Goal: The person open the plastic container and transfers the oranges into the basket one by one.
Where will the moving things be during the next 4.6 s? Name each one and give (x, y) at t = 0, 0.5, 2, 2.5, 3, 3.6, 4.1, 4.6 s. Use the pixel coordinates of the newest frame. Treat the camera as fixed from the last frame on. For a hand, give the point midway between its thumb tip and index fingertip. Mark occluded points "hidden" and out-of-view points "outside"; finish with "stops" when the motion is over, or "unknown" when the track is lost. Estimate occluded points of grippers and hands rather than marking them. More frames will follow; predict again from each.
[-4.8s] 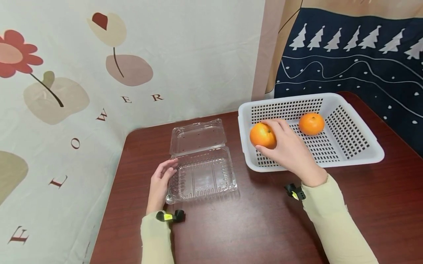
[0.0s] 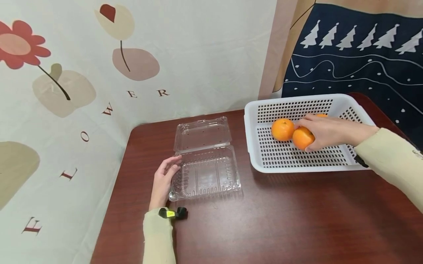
orange: (305, 139) (304, 140) (305, 144) stops

